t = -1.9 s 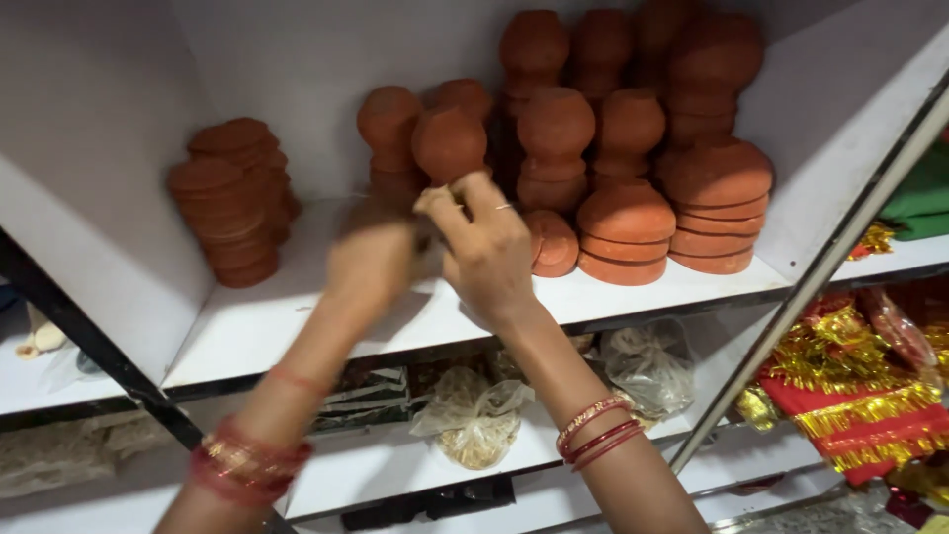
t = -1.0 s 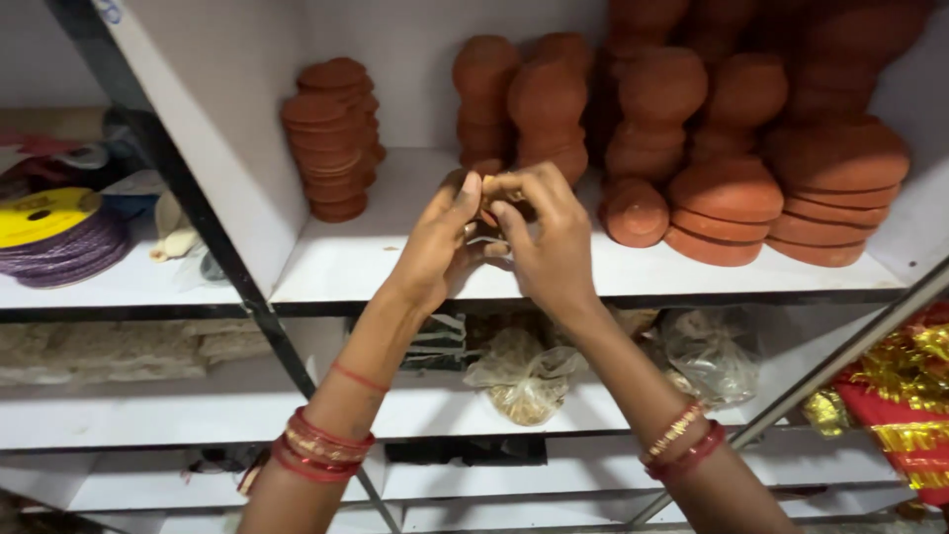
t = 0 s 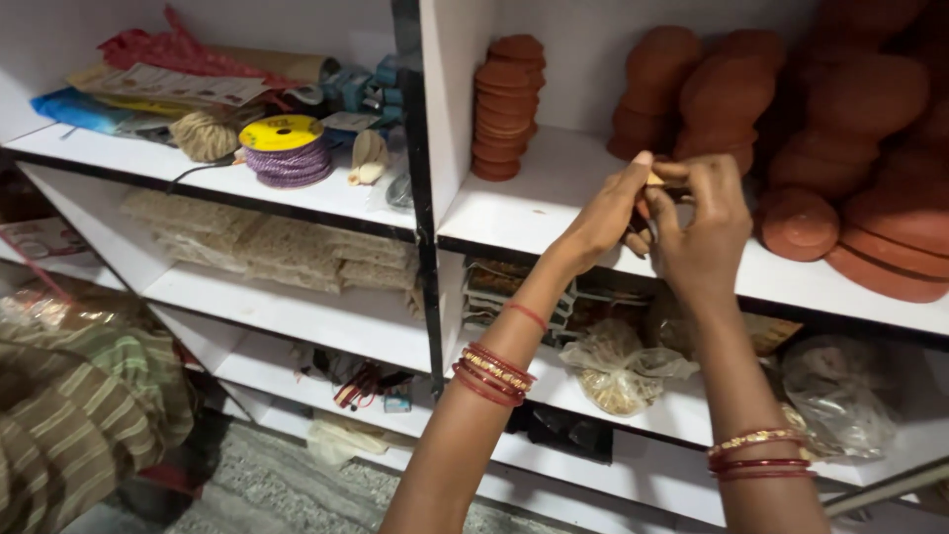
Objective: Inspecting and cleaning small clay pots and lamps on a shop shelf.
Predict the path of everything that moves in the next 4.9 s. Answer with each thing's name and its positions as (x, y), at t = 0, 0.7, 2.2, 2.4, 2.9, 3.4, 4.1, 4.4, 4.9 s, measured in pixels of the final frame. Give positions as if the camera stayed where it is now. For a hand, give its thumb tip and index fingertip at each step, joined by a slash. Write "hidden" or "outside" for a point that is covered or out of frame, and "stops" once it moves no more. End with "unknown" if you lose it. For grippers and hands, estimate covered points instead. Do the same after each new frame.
small yellowish scrubbing piece: (654, 178) (683, 179) (688, 167) (686, 161) (670, 164) (670, 170) (650, 175) (649, 166) (638, 183)
small clay lamp: (647, 205) (667, 174) (664, 206) (672, 199) (663, 198) (667, 191) (650, 204) (630, 204) (628, 183)
left hand: (644, 152)/(670, 195) (679, 173)/(680, 159) (672, 171)/(700, 171) (675, 170)/(687, 179) (671, 164)/(677, 163) (662, 160)/(670, 170) (638, 150)/(669, 168) (622, 166)/(652, 179) (608, 147)/(650, 179)
right hand: (654, 186)/(663, 175) (685, 187)/(697, 178) (700, 186)/(716, 165) (690, 177)/(695, 161) (684, 183)/(685, 176) (676, 171)/(694, 145) (657, 188)/(664, 172) (650, 182)/(659, 170) (643, 196)/(651, 179)

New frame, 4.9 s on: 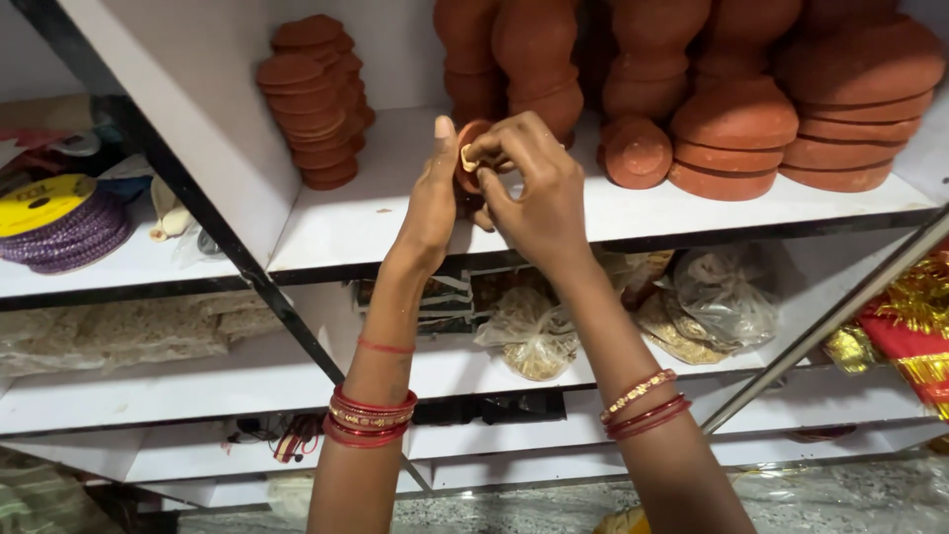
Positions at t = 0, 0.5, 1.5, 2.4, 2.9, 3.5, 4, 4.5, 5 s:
small yellowish scrubbing piece: (470, 156) (491, 147) (512, 144) (481, 152) (484, 158) (515, 156) (503, 135) (496, 138) (486, 150)
small clay lamp: (472, 154) (480, 151) (499, 160) (458, 143) (473, 167) (492, 165) (469, 145) (466, 136) (485, 133)
left hand: (436, 125)/(495, 144) (453, 126)/(495, 142) (480, 137)/(520, 144) (485, 161)/(478, 121) (498, 182)/(507, 129) (501, 185)/(512, 137) (470, 163)/(467, 102) (470, 177)/(463, 94) (485, 177)/(472, 99)
right hand: (481, 167)/(479, 148) (489, 158)/(499, 132) (513, 145)/(520, 131) (486, 160)/(482, 137) (490, 160)/(495, 145) (523, 140)/(522, 129) (493, 148)/(510, 135) (502, 149)/(508, 135) (495, 165)/(491, 135)

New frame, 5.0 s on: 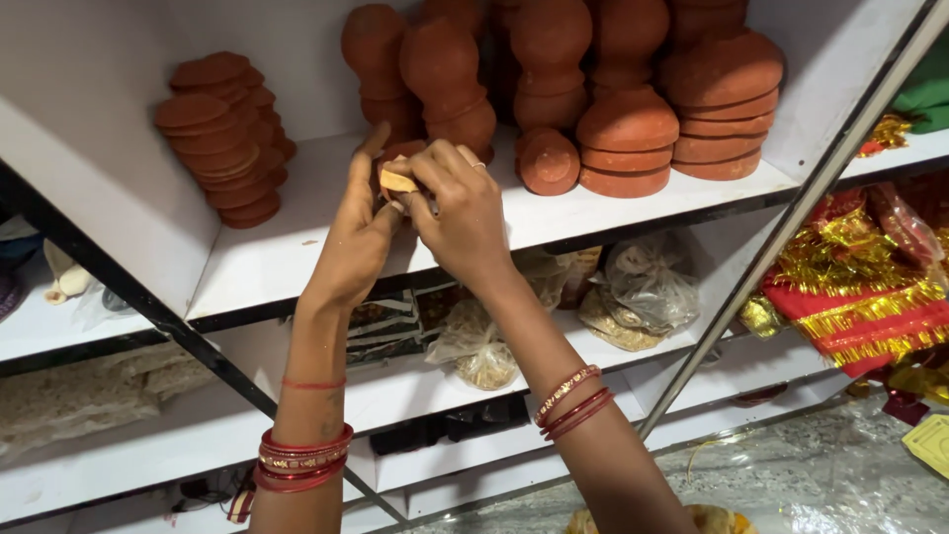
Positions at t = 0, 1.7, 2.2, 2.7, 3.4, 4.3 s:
small yellowish scrubbing piece: (396, 179) (414, 155) (419, 189) (408, 197) (416, 189) (427, 161)
small clay lamp: (397, 163) hidden hidden hidden hidden (181, 104)
small clay lamp: (547, 162) (547, 162) (547, 162) (547, 162) hidden (358, 151)
right hand: (408, 193)/(398, 165) (431, 155)/(432, 146) (434, 192)/(433, 174) (424, 203)/(417, 183) (421, 190)/(424, 186) (446, 166)/(435, 147)

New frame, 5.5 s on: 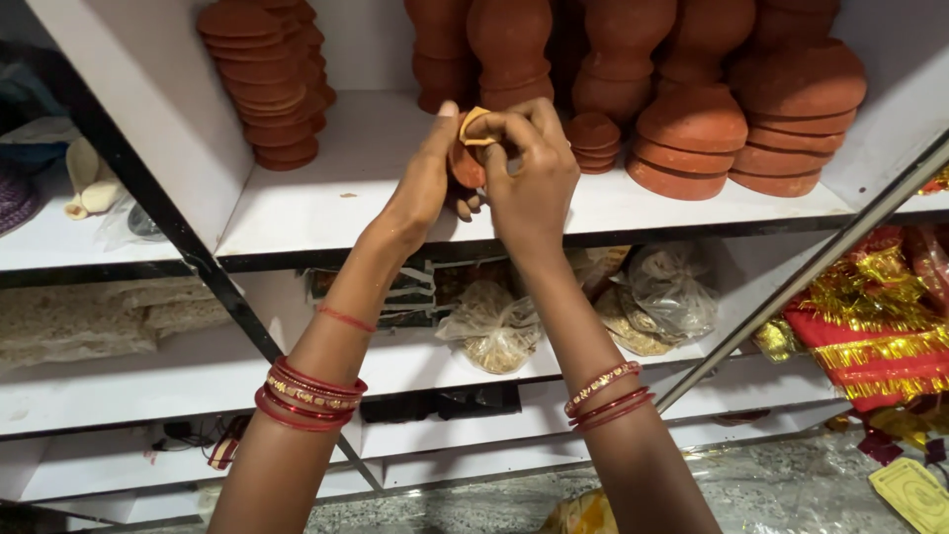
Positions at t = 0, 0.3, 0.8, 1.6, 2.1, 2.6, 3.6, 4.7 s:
small yellowish scrubbing piece: (474, 128) (476, 114) (456, 137) (460, 142) (456, 156) (467, 154) (472, 143) (485, 157)
small clay lamp: (464, 154) (458, 140) (458, 145) (461, 143) (464, 135) (465, 145) (464, 144) outside
left hand: (446, 105)/(486, 158) (431, 107)/(480, 146) (431, 106)/(480, 149) (435, 111)/(477, 149) (435, 111)/(466, 168) (443, 117)/(477, 155) (480, 177)/(470, 112) (277, 22)/outside
right hand: (494, 141)/(483, 124) (472, 145)/(486, 109) (476, 149)/(472, 135) (466, 154)/(478, 142) (470, 165)/(466, 146) (478, 161)/(479, 145) (482, 144)/(483, 130) (488, 157)/(491, 153)

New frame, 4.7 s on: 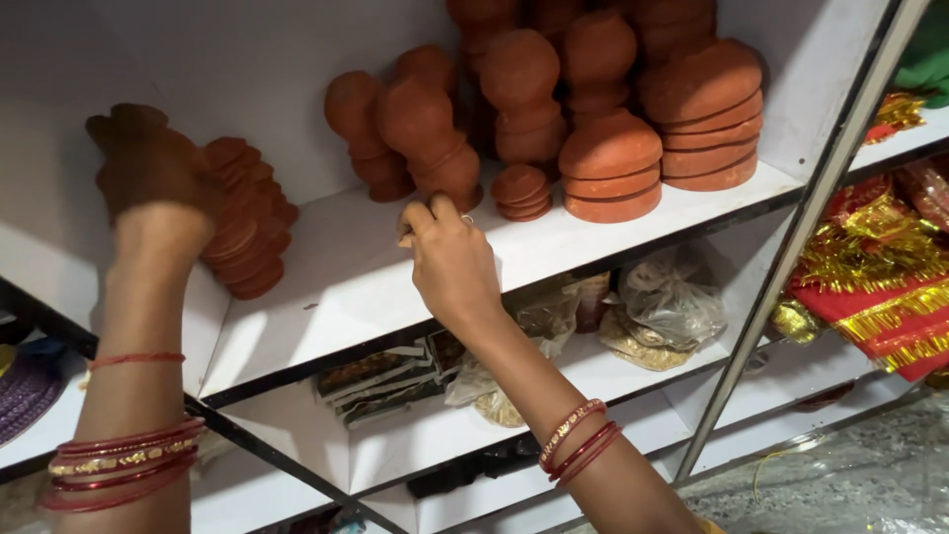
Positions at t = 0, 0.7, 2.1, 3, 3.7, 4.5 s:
small yellowish scrubbing piece: (405, 237) (405, 244) hidden (400, 231) (414, 223) (412, 212)
small clay lamp: (181, 153) (175, 174) (205, 177) stops
small clay lamp: (519, 182) (519, 182) (482, 147) (391, 238) (410, 226) (413, 233)
left hand: (203, 175)/(150, 128) (209, 179)/(162, 178) (513, 182)/(485, 125) (386, 198)/(377, 155) (397, 206)/(426, 229) (394, 208)/(423, 235)
right hand: (409, 236)/(409, 232) (413, 240)/(411, 235) (416, 261)/(418, 245) (411, 224)/(410, 208) (421, 210)/(438, 205) (429, 219)/(423, 203)

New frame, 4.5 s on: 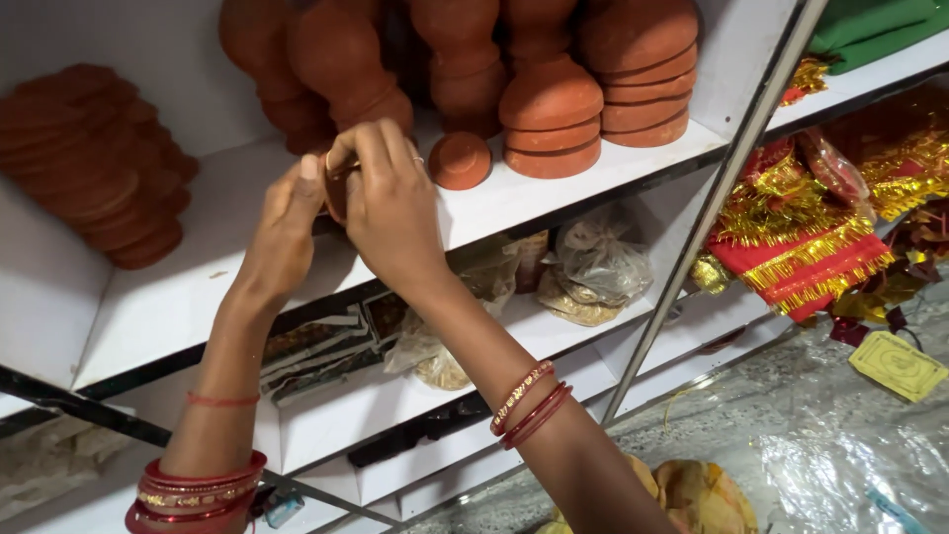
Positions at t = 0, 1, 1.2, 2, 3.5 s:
small yellowish scrubbing piece: (332, 163) (301, 181) (289, 157) (348, 157) (337, 190)
small clay lamp: (337, 190) (269, 166) (304, 154) (323, 171) (219, 79)
left hand: (310, 159)/(347, 191) (273, 146)/(278, 154) (256, 157)/(291, 168) (319, 158)/(330, 156) (258, 94)/(198, 40)
right hand: (352, 172)/(344, 153) (299, 213)/(291, 179) (294, 213)/(286, 167) (346, 192)/(327, 117) (343, 202)/(351, 194)

